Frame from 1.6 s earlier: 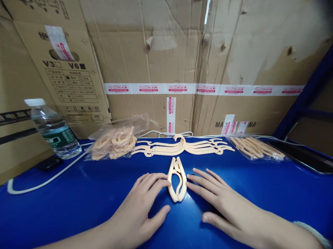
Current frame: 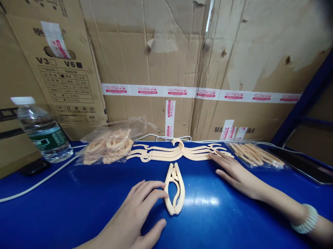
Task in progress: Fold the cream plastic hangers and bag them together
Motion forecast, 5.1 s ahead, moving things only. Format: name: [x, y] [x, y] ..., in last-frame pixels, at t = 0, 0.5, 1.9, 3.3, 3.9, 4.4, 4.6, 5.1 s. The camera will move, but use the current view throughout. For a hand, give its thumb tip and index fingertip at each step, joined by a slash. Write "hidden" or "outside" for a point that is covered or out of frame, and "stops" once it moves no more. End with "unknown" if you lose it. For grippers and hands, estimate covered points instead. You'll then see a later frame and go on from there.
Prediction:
cream plastic folding hanger: [183, 155] [182, 155] [183, 155] [185, 190] [178, 212] [181, 205] [182, 201] [187, 203]
left hand: [156, 217]/[171, 201] [157, 216]/[170, 201] [151, 182]/[144, 157] [156, 178]/[150, 165] [167, 197]/[156, 202] [174, 215]/[180, 195] [172, 214]/[178, 192] [174, 237]/[180, 190]
right hand: [215, 170]/[207, 156] [216, 168]/[207, 157] [220, 174]/[212, 168] [220, 169]/[215, 159] [208, 225]/[188, 207] [210, 229]/[190, 194] [208, 223]/[190, 196] [213, 223]/[194, 195]

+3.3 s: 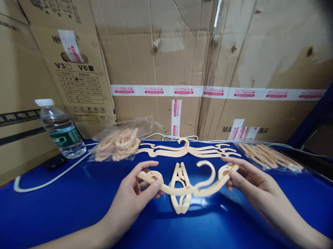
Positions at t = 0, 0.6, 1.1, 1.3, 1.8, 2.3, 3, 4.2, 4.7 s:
cream plastic folding hanger: [181, 185] [181, 185] [181, 185] [181, 185] [181, 185] [181, 185] [177, 185] [168, 177] [167, 178]
cream plastic folding hanger: [191, 190] [185, 211] [189, 205] [189, 201] [195, 205] [204, 190] [199, 187] [187, 179] [187, 179]
left hand: [163, 177]/[157, 164] [174, 196]/[162, 200] [181, 215]/[187, 195] [179, 214]/[185, 192] [181, 237]/[187, 191] outside/[190, 209] [176, 243]/[183, 210] [167, 229]/[175, 197] [157, 188]/[163, 183]
right hand: [229, 171]/[223, 160] [216, 228]/[195, 208] [218, 232]/[197, 195] [216, 226]/[197, 197] [221, 227]/[201, 196] [210, 211]/[199, 176] [210, 226]/[194, 200] outside/[188, 198] [212, 225]/[194, 191]

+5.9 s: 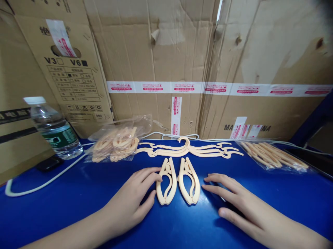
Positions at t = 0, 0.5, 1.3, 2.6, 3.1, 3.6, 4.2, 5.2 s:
cream plastic folding hanger: [188, 151] [188, 151] [188, 151] [195, 153] [216, 131] [195, 157] [190, 156] [193, 169]
left hand: [153, 190]/[164, 184] [149, 179]/[148, 179] [149, 178]/[148, 180] [150, 179]/[149, 183] [152, 177]/[155, 164] [161, 190]/[157, 161] [156, 174]/[160, 169] [156, 172]/[156, 165]
right hand: [219, 211]/[202, 187] [219, 209]/[202, 186] [218, 208]/[203, 187] [226, 166]/[223, 166] [245, 159]/[243, 155] [236, 178]/[227, 173] [236, 183]/[220, 172] [234, 172]/[227, 164]

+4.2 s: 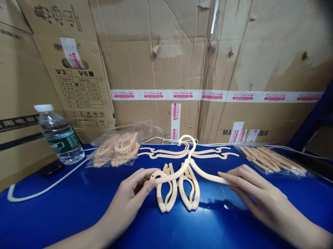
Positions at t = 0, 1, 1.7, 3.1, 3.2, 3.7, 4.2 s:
cream plastic folding hanger: [189, 160] [192, 173] [191, 216] [197, 201] [203, 192] [212, 185] [210, 186]
left hand: [157, 178]/[160, 173] [156, 175]/[157, 169] [173, 198]/[161, 206] [188, 246]/[198, 208] outside/[193, 199] [171, 243]/[182, 197] [169, 244]/[181, 207]
right hand: [234, 187]/[218, 176] [232, 176]/[226, 168] [221, 245]/[202, 218] [226, 247]/[204, 209] [229, 220]/[209, 191] [221, 203]/[208, 175] [219, 242]/[202, 198]

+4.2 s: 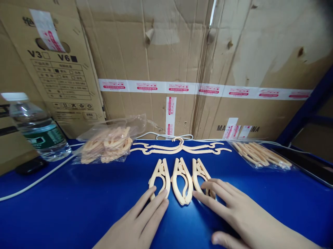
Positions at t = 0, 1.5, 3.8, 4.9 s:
cream plastic folding hanger: [160, 181] [161, 173] [160, 178] [160, 178]
cream plastic folding hanger: [182, 181] [180, 174] [181, 178] [181, 178]
cream plastic folding hanger: [203, 181] [200, 173] [203, 178] [203, 178]
cream plastic folding hanger: [182, 149] [182, 149] [183, 148] [195, 145]
left hand: [160, 240]/[173, 203] [156, 222]/[168, 191] unknown
right hand: [211, 236]/[195, 194] [211, 228]/[192, 184] [216, 155]/[209, 151] [233, 170]/[229, 166]

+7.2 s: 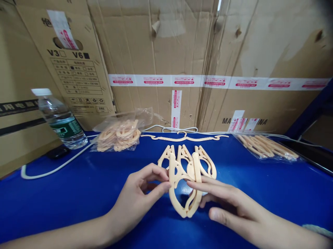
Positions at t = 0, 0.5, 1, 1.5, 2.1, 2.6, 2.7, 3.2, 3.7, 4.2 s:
cream plastic folding hanger: [166, 161] [166, 161] [166, 161] [166, 161] [166, 161] [166, 161] [166, 161] [168, 160] [165, 155] [164, 154]
cream plastic folding hanger: [206, 163] [206, 163] [206, 163] [206, 163] [206, 163] [206, 163] [206, 163] [205, 162] [198, 156] [196, 153]
cream plastic folding hanger: [185, 185] [192, 179] [192, 180] [197, 184] [226, 161] [224, 164] [224, 163] [224, 164] [215, 158] [213, 156]
left hand: [172, 182]/[166, 183] [177, 216]/[184, 177] [177, 219]/[185, 175] [178, 241]/[185, 186] [170, 217]/[182, 191] [163, 196]/[174, 184] [163, 196]/[175, 179] [169, 219]/[179, 179] [167, 209]/[177, 175] [165, 191]/[173, 171]
right hand: [211, 214]/[194, 185] [212, 211]/[194, 180] [213, 210]/[195, 187] [217, 205]/[199, 184] [227, 169]/[218, 155] [228, 175]/[217, 153] [230, 183]/[217, 154] [230, 222]/[208, 172] [216, 206]/[200, 164] [214, 186]/[204, 157]

